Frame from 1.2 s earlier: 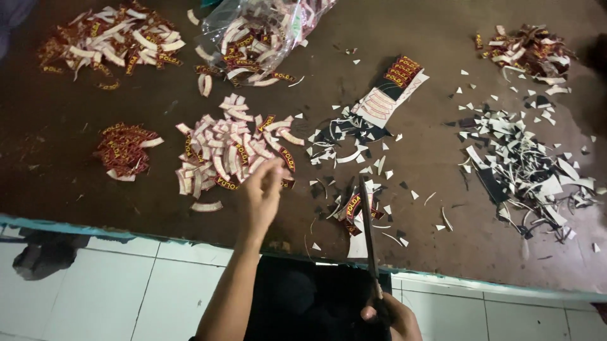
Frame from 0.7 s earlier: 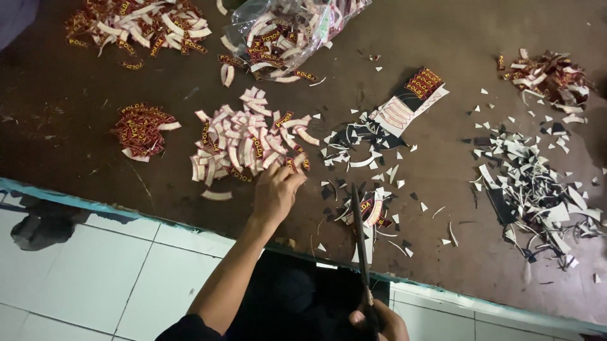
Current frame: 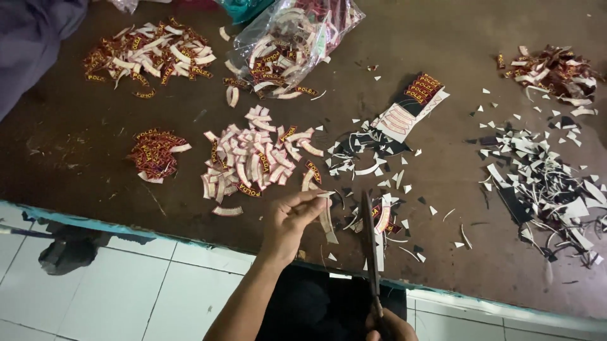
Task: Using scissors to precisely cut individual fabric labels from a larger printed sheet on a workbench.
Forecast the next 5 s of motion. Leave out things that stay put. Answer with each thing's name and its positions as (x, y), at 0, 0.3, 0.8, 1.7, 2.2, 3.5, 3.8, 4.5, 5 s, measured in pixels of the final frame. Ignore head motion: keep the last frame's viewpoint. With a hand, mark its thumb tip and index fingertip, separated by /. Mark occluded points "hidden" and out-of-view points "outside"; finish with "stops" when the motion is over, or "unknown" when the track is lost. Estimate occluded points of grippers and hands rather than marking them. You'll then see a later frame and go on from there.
large dark scissors: (373, 265) (369, 266) (369, 267) (364, 268) (366, 269) (370, 268) (367, 275) (356, 267) (356, 266)
curved fabric label with white backing: (325, 214) (336, 219) (345, 223) (342, 231) (341, 231) (327, 208) (322, 207) (325, 212) (323, 214)
left hand: (323, 204)/(324, 191) (336, 214)/(340, 206) (348, 229)/(350, 220) (348, 230)/(352, 230) (349, 230)/(353, 230) (328, 214)/(322, 205) (326, 214)/(318, 200) (332, 223)/(330, 212) (334, 227)/(337, 231)
right hand: (365, 319)/(365, 327) (370, 312)/(367, 323) (375, 329)/(371, 336) (371, 331)/(371, 336) (367, 330)/(372, 335) (369, 336)/(364, 337) (371, 337)/outside (358, 331)/(358, 333) (360, 330)/(363, 335)

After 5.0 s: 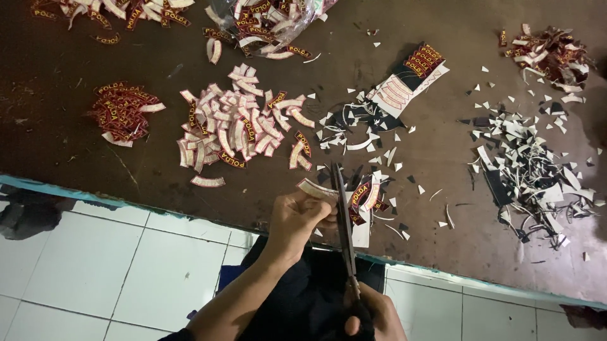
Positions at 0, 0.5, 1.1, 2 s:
large dark scissors: (347, 244) (348, 244) (362, 242) (348, 252)
curved fabric label with white backing: (318, 190) (317, 190) (310, 183) (327, 199)
left hand: (328, 205)/(332, 210) (330, 204)/(334, 208) (320, 198)/(327, 199) (329, 214)/(321, 219)
right hand: (350, 310)/(349, 311) (343, 304)/(348, 310) (360, 312)/(357, 313) (358, 321)/(355, 323)

